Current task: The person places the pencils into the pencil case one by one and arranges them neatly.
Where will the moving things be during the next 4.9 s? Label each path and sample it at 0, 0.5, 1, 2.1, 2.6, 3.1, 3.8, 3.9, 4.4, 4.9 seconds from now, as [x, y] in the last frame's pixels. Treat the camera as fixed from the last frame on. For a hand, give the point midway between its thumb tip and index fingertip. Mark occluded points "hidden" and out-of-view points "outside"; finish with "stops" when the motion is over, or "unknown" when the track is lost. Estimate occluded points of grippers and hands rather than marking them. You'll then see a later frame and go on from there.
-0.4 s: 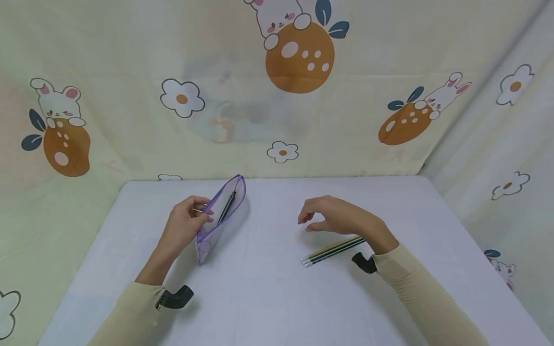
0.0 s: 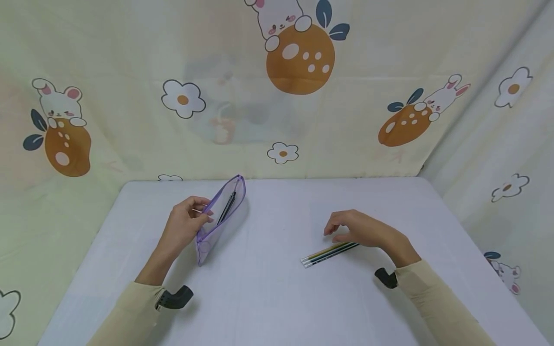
yellow pencil: [331, 249] [331, 249] [330, 246] [327, 227] [305, 216] [281, 207] [261, 200] [258, 200] [244, 202] [233, 205]
right hand: [336, 237] [344, 242] [346, 241] [339, 223] [321, 211] [301, 199] [281, 189] [278, 188] [264, 187] [253, 191]

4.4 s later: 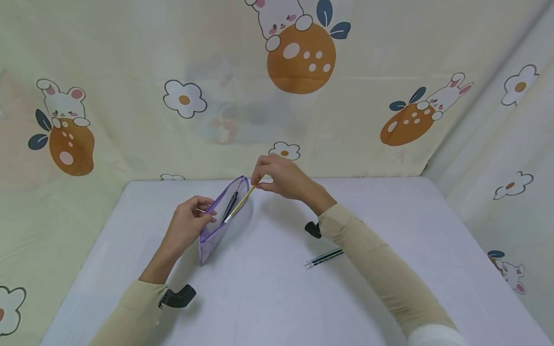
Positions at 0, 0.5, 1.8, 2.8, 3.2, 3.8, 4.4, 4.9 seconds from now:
yellow pencil: [243, 201] [232, 205] [230, 210] stops
right hand: [265, 186] [254, 190] [256, 197] [315, 224] [335, 234] [348, 241] stops

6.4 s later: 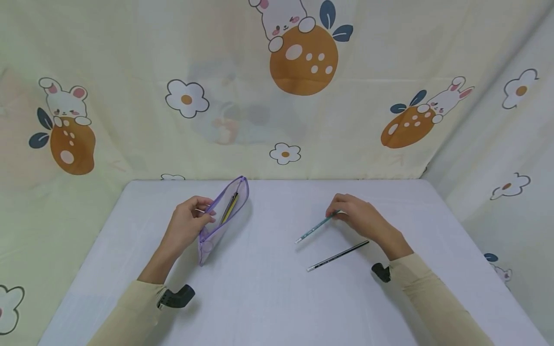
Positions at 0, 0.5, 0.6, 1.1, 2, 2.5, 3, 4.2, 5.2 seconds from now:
teal pencil: [322, 223] [304, 213] [300, 211] [284, 207] [259, 199] [245, 201] [236, 205] [229, 210] [228, 209]
right hand: [338, 218] [323, 206] [320, 205] [305, 198] [283, 189] [269, 188] [260, 189] [253, 197] [310, 227]

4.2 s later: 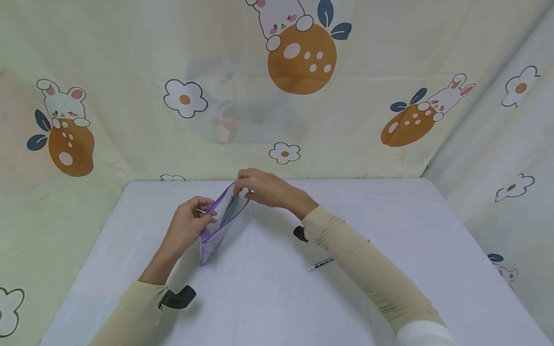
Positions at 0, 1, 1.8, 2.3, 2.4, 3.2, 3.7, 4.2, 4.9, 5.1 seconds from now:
black striped pencil: [329, 260] [329, 260] [329, 260] [337, 257] [339, 258] [331, 244] [318, 238] [297, 226] [275, 212] [267, 210]
right hand: [253, 197] [310, 227] [345, 249] [357, 250] [358, 250] [346, 235] [335, 228] [316, 216] [294, 202] [288, 199]

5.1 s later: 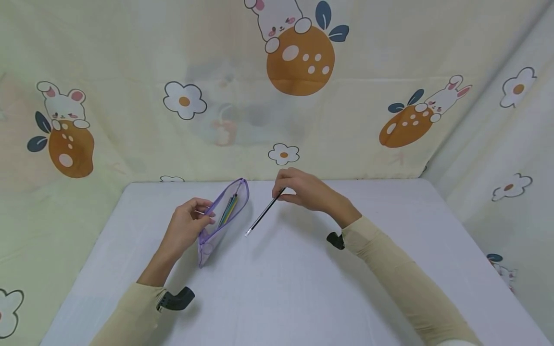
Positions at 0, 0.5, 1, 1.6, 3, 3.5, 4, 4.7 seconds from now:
black striped pencil: [266, 210] [248, 205] [236, 205] [228, 211] [228, 212] [229, 212] [229, 212] hidden
right hand: [287, 199] [271, 193] [259, 192] [250, 198] [250, 198] [267, 199] [281, 201] unknown

